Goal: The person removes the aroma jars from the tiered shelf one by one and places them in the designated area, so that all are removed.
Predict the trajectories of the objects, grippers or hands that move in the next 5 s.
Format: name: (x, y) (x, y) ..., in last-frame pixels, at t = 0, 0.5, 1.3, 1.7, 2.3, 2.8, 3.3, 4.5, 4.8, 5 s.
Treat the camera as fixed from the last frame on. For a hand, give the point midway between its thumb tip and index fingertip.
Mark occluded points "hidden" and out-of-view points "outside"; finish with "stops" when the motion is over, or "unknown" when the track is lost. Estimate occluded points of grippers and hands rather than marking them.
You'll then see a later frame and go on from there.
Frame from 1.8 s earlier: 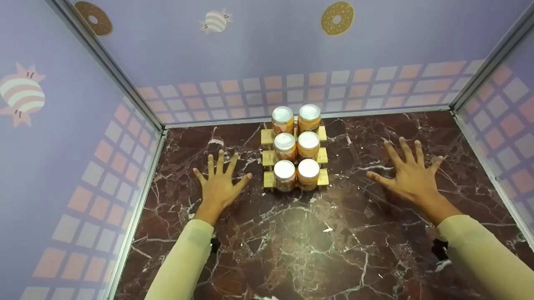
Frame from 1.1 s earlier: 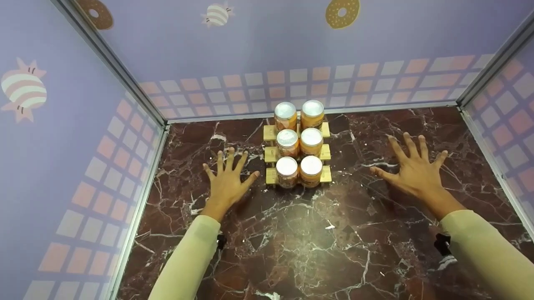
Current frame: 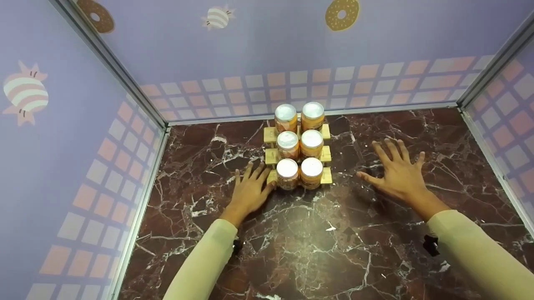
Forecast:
orange aroma jar with silver lid: (311, 173) (311, 173) (311, 173) (311, 173) (311, 173) (311, 173) (311, 172) (322, 171) (330, 169) (335, 169)
right hand: (363, 154) (357, 155) (341, 161) (331, 164) (316, 170) (310, 168) (308, 166) (319, 166) (328, 165) (334, 164)

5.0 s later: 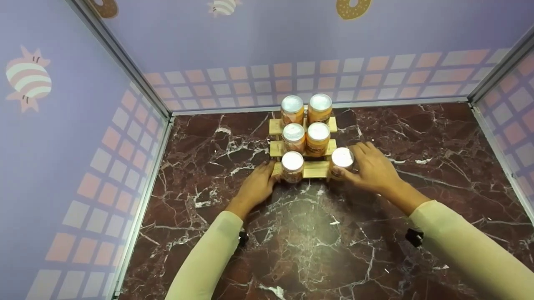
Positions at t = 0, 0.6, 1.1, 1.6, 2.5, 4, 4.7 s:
orange aroma jar with silver lid: (341, 163) (355, 157) (355, 154) (356, 154) (358, 153) hidden (358, 152)
right hand: (340, 158) (354, 151) (355, 148) (356, 147) (358, 147) (333, 153) (309, 163)

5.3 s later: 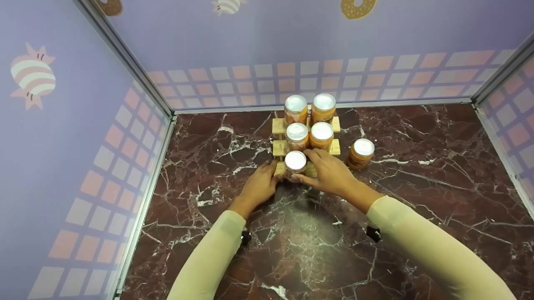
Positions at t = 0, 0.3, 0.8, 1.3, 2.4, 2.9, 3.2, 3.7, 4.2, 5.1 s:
peach-orange aroma jar with silver lid: (295, 166) (295, 166) (295, 166) (296, 166) (318, 166) (331, 167) (339, 166) (353, 165) (363, 167) (384, 161)
right hand: (297, 161) (295, 160) (294, 159) (294, 159) (317, 160) (331, 160) (339, 160) (354, 160) (364, 162) (385, 153)

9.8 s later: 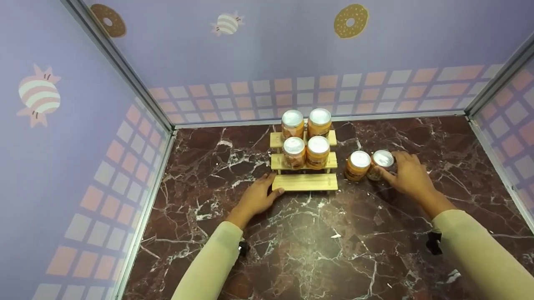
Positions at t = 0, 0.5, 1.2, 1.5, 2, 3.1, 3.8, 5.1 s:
orange aroma jar with silver lid: (318, 151) (318, 151) (318, 151) (318, 151) (318, 151) (317, 151) (318, 153) (335, 159)
right hand: (381, 157) (381, 157) (371, 149) (355, 148) (333, 148) (317, 145) (317, 147) (335, 153)

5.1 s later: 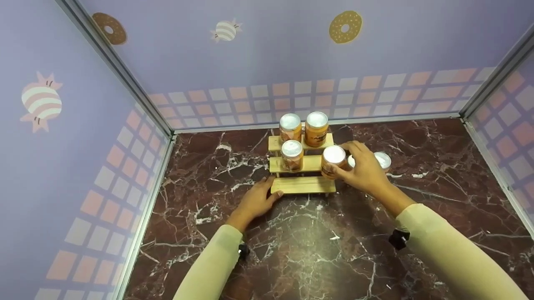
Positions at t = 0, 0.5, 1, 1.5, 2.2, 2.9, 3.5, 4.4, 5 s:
orange aroma jar with silver lid: (333, 162) (339, 166) (345, 171) (350, 178) (355, 184) (357, 187) stops
right hand: (332, 155) (339, 159) (345, 165) (349, 171) (355, 177) (357, 180) (358, 181) (359, 176) (348, 166)

